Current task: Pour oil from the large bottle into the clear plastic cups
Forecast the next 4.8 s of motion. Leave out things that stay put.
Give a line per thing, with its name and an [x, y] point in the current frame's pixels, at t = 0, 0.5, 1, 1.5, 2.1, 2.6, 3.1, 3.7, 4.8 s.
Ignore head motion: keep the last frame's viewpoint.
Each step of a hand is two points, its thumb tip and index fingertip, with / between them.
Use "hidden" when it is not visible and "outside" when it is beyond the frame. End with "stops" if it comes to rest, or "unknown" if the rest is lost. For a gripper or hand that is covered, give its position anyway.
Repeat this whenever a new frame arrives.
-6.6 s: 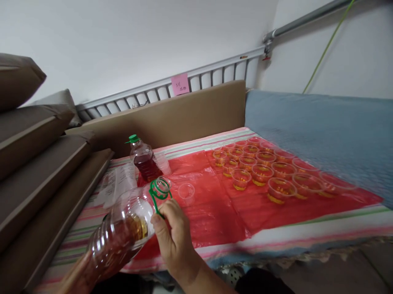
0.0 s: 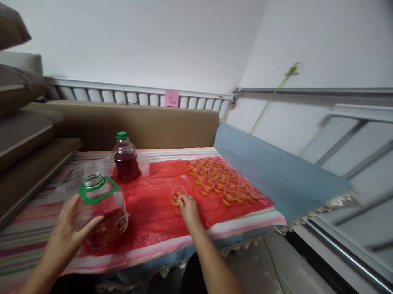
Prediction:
large open oil bottle with green handle: [101, 216] [101, 217] [102, 216] [98, 216] [94, 206] [94, 205] [94, 206] [93, 208] [96, 205]
clear plastic cup: [179, 196] [214, 200] stops
clear plastic cup: hidden hidden hidden hidden hidden [146, 166] [152, 195] [149, 202] [139, 192]
clear plastic cup: hidden hidden hidden hidden hidden [98, 161] [118, 191] [113, 197] [118, 186]
clear plastic cup: [144, 167] [144, 167] [144, 167] [144, 167] [137, 169] [140, 179] stops
left hand: [101, 214]/[83, 192] [102, 212]/[83, 190] [100, 214]/[82, 192] [98, 219]/[75, 199] [103, 218]/[77, 198] [102, 213]/[77, 195] unknown
right hand: [181, 201]/[177, 201] [215, 204]/[213, 205] [219, 205]/[219, 199] [177, 201]/[175, 201] [147, 166]/[146, 164] [159, 165]/[162, 165] [171, 196]/[169, 198] [167, 204]/[167, 199] [172, 181]/[170, 174]

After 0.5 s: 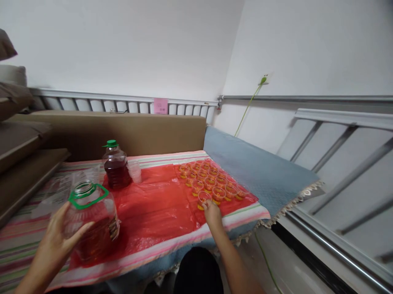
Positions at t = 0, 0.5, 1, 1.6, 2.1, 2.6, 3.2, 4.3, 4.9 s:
large open oil bottle with green handle: [92, 225] [93, 224] [89, 224] [85, 214] [85, 213] [84, 215] [84, 216] [86, 213] [88, 209]
clear plastic cup: hidden hidden hidden hidden [137, 172] [144, 200] [141, 206] [130, 197] [130, 197]
clear plastic cup: hidden hidden hidden hidden [95, 169] [113, 195] [109, 201] [115, 191] [113, 192]
clear plastic cup: [135, 171] [135, 171] [135, 171] [128, 175] [131, 185] stops
left hand: [92, 220]/[73, 200] [91, 222]/[72, 201] [89, 227]/[65, 208] [94, 226]/[67, 207] [92, 221]/[67, 204] unknown
right hand: [205, 205]/[203, 205] [208, 205]/[209, 199] [168, 204]/[166, 204] [139, 172]/[138, 171] [150, 171]/[153, 170] [162, 200]/[160, 202] [159, 208]/[159, 203] [163, 185]/[161, 179] [145, 181]/[144, 182]

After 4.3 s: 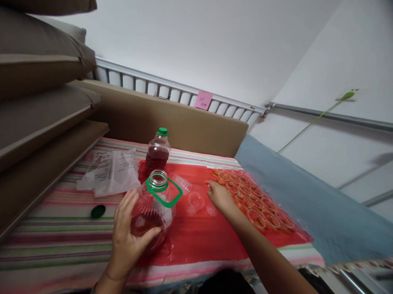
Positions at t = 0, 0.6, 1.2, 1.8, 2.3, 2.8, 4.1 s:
clear plastic cup: [182, 184] [181, 183] [183, 180] [182, 180] [195, 182] [199, 178] [201, 188]
right hand: [211, 192]/[206, 183] [187, 180]/[184, 181] [188, 179]/[184, 179] [180, 178]/[182, 176] [197, 175]/[200, 173] [201, 176]/[203, 175] [200, 187]/[201, 183]

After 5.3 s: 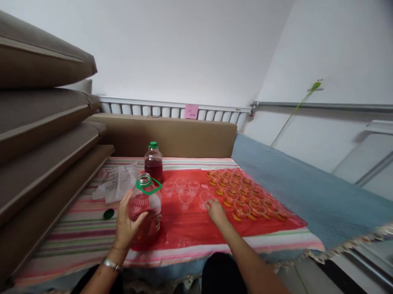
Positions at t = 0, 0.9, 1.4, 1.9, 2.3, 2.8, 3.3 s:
large open oil bottle with green handle: [145, 212] [145, 217] [165, 208] [176, 199] [162, 206] [153, 209] [148, 209]
left hand: [144, 209]/[131, 192] [146, 217]/[132, 197] [136, 218]/[137, 221] [144, 211]/[150, 211] [130, 216]/[130, 217] [123, 220]/[117, 223] [124, 217]/[116, 216]
right hand: [207, 204]/[206, 204] [149, 205]/[146, 201] [191, 195]/[190, 201] [207, 191]/[202, 198] [193, 197]/[188, 206] [182, 202]/[179, 208] [178, 205]/[177, 206]

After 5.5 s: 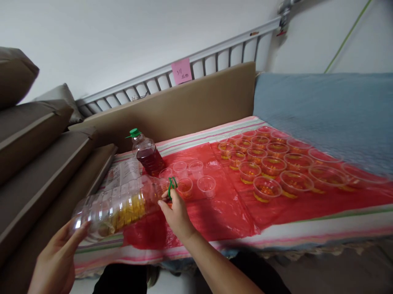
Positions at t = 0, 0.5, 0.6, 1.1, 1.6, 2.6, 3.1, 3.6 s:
large open oil bottle with green handle: [122, 207] [136, 206] [140, 207] [134, 211] [126, 218] [118, 216] [120, 214] [122, 212]
clear plastic cup: [185, 189] [185, 189] [185, 189] [185, 189] [183, 190] [207, 146] [214, 150] hidden
right hand: [162, 201]/[163, 200] [163, 195]/[163, 196] [163, 196]/[161, 198] [153, 212]/[147, 215] [173, 197]/[166, 192] [199, 148]/[200, 151] [203, 149]/[207, 146] [171, 161]/[169, 159]

